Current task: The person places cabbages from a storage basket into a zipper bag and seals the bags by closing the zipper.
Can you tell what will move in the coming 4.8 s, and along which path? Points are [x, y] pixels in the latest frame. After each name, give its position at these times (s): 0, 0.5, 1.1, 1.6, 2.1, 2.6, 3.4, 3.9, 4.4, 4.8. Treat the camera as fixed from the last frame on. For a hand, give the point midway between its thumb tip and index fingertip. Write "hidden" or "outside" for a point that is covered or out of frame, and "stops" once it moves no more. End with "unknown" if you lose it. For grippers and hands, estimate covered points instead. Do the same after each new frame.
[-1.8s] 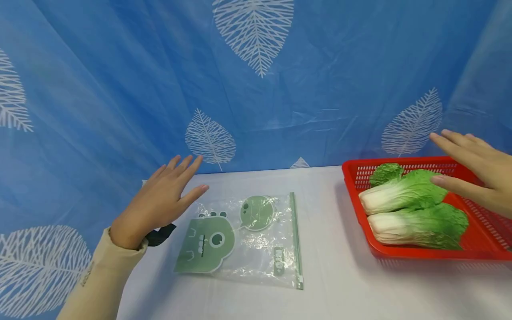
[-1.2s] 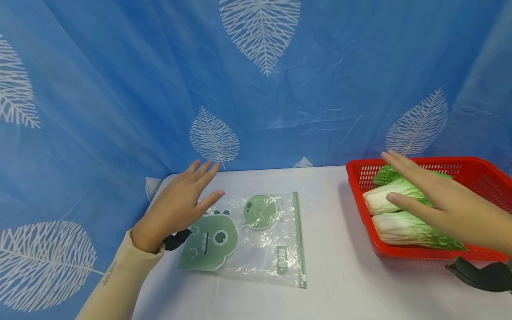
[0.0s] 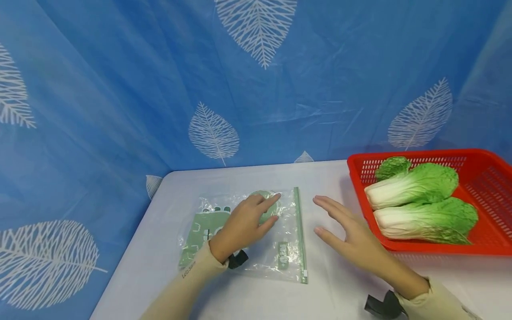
clear zipper bag with green dinosaur print: [244, 234] [244, 234] [244, 234] [242, 233] [251, 230] [258, 230] [259, 229] [259, 223] [267, 223] [282, 215]
left hand: [281, 207] [305, 219] [312, 233] [302, 233] [309, 229] [315, 229] [312, 226] [291, 209] [275, 197] [267, 191]
right hand: [317, 216] [317, 219] [315, 224] [316, 225] [318, 223] [318, 224] [318, 225] [322, 228] [328, 219] [338, 204]

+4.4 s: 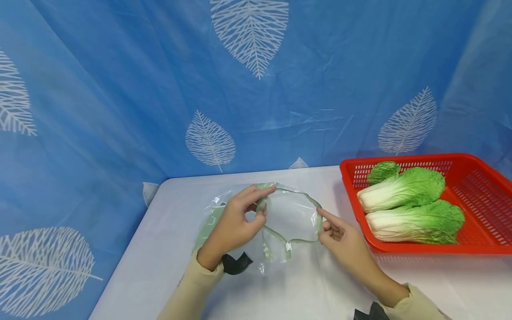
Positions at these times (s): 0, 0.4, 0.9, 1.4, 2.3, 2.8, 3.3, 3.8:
clear zipper bag with green dinosaur print: [262, 225] [277, 217] [275, 201] [274, 198] [264, 200] [260, 200] stops
left hand: [270, 201] [262, 194] [255, 180] [268, 184] [263, 180] stops
right hand: [322, 221] [331, 207] [325, 187] [316, 189] [358, 201] [386, 208] [390, 219] [390, 222]

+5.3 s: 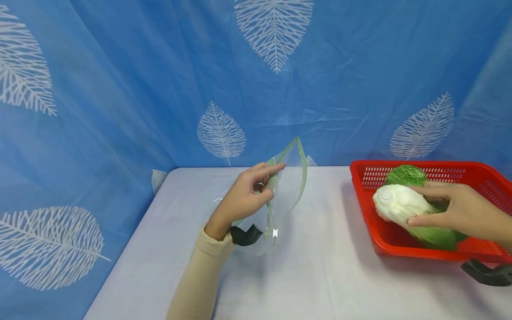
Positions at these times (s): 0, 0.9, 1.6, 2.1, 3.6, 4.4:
clear zipper bag with green dinosaur print: [270, 197] [263, 200] [258, 203] [257, 205] [247, 213] [246, 213]
napa cabbage with compact leaves: [418, 216] [374, 200] [335, 211] [326, 244] [311, 245] [308, 244]
left hand: [278, 177] [285, 182] [294, 184] [297, 197] [283, 216] [282, 214]
right hand: [413, 206] [365, 189] [323, 207] [305, 235] [324, 246] [315, 241]

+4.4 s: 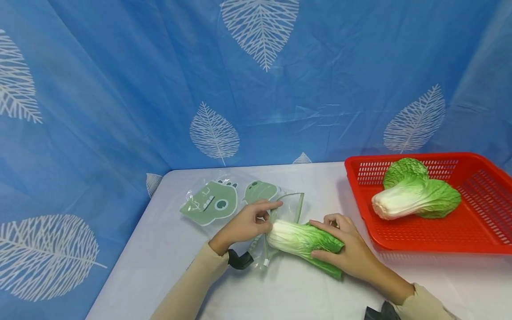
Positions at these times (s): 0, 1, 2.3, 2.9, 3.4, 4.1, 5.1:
napa cabbage with compact leaves: [306, 244] [305, 244] [284, 237] [287, 226] [277, 212] [276, 215] [275, 220]
left hand: [278, 214] [279, 214] [280, 206] [278, 192] [261, 177] [264, 186] [258, 242]
right hand: [313, 239] [307, 241] [300, 227] [297, 218] [286, 203] [286, 179] [282, 163]

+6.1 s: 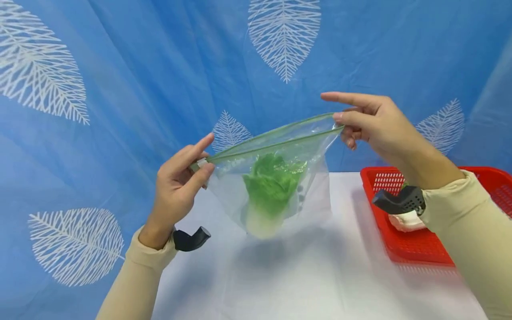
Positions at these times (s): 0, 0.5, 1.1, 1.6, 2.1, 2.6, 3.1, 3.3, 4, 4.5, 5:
clear zipper bag with green dinosaur print: [270, 178] [258, 175] [237, 176] [247, 206] [262, 227] [269, 248] [270, 249] [269, 250] [264, 237] [265, 226] [261, 222]
napa cabbage with compact leaves: [270, 194] [264, 204] [240, 206] [235, 209] [247, 218] [260, 227] [261, 220] stops
napa cabbage with spread leaves: [424, 213] [424, 213] [424, 213] [424, 213] [424, 213] [424, 213] [424, 213] [424, 213] [424, 213] [424, 213] [427, 201]
left hand: [212, 151] [198, 131] [182, 134] [229, 222] [296, 273] [342, 315] [340, 288] [326, 286] [313, 247] [308, 223] [298, 211]
right hand: [327, 109] [313, 103] [290, 122] [295, 172] [327, 212] [341, 255] [348, 248] [348, 249] [411, 213] [429, 182] [412, 201]

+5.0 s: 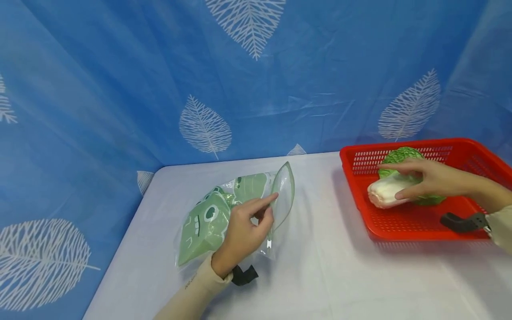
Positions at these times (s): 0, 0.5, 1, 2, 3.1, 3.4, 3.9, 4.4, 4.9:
napa cabbage with spread leaves: [406, 184] [403, 185] [404, 185] [409, 177] [336, 177] [323, 192] [321, 209] [314, 231] [312, 233]
right hand: [391, 181] [391, 190] [389, 192] [396, 179] [321, 190] [306, 203] [304, 210] [297, 228] [310, 225]

